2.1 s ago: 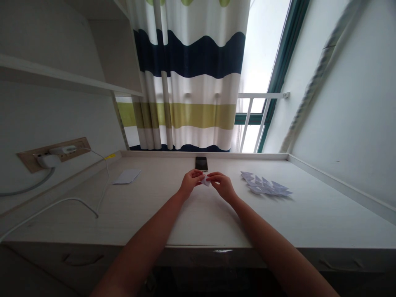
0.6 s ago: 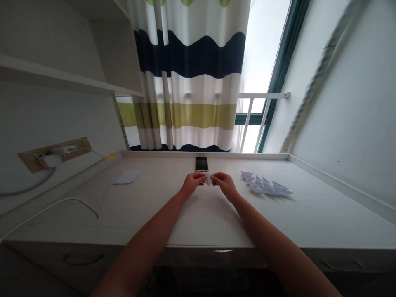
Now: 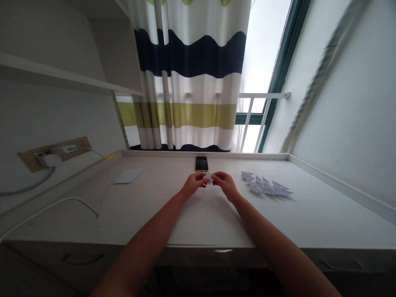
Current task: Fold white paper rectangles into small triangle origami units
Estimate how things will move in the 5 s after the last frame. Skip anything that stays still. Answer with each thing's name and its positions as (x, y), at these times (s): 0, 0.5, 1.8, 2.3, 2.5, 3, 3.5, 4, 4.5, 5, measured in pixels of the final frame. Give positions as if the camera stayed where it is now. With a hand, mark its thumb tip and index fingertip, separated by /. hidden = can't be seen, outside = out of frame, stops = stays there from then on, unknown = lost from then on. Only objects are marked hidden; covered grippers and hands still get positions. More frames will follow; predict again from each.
right hand: (211, 176)/(212, 177) (208, 178)/(213, 179) (206, 183)/(211, 179) (206, 185)/(211, 181) (207, 182)/(211, 179) stops

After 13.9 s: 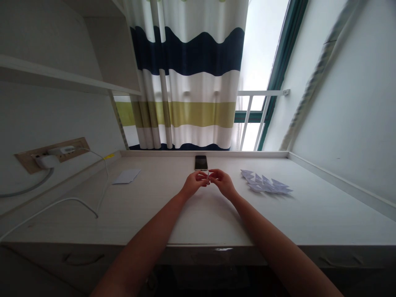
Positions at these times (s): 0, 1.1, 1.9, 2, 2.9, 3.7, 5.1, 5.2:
left hand: (211, 181)/(207, 177) (207, 178)/(205, 175) (211, 183)/(207, 177) (211, 182)/(207, 177) (208, 176)/(207, 177) (202, 169)/(201, 172) (210, 176)/(205, 174) (210, 178)/(206, 174)

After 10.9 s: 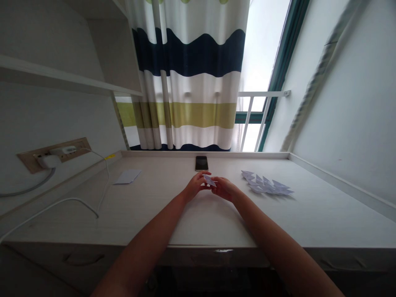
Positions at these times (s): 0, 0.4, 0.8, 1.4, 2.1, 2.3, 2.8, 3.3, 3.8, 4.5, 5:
small folded white origami unit: (210, 181) (210, 181) (210, 180) (213, 174) (255, 164) (259, 169) (256, 173) stops
white paper rectangle: (126, 177) (126, 177) (126, 177) (126, 177) (126, 177) (126, 177) (126, 177) (126, 177) (126, 177) (135, 177) (134, 177)
left hand: (208, 181)/(211, 175) (207, 181)/(210, 175) (208, 181)/(208, 175) (212, 171)/(211, 172) (251, 161)/(251, 163) (255, 165)/(255, 167) (253, 167)/(252, 169) (219, 161)/(220, 162) (148, 172)/(149, 171) (131, 175)/(132, 177) (130, 174)/(129, 177)
right hand: (210, 179)/(208, 179) (210, 178)/(209, 179) (212, 177)/(210, 178) (215, 172)/(216, 173) (260, 164)/(256, 163) (266, 168)/(261, 168) (262, 170)/(260, 171) (224, 160)/(221, 161) (162, 180)/(158, 179) (154, 185)/(151, 185) (154, 185)/(151, 185)

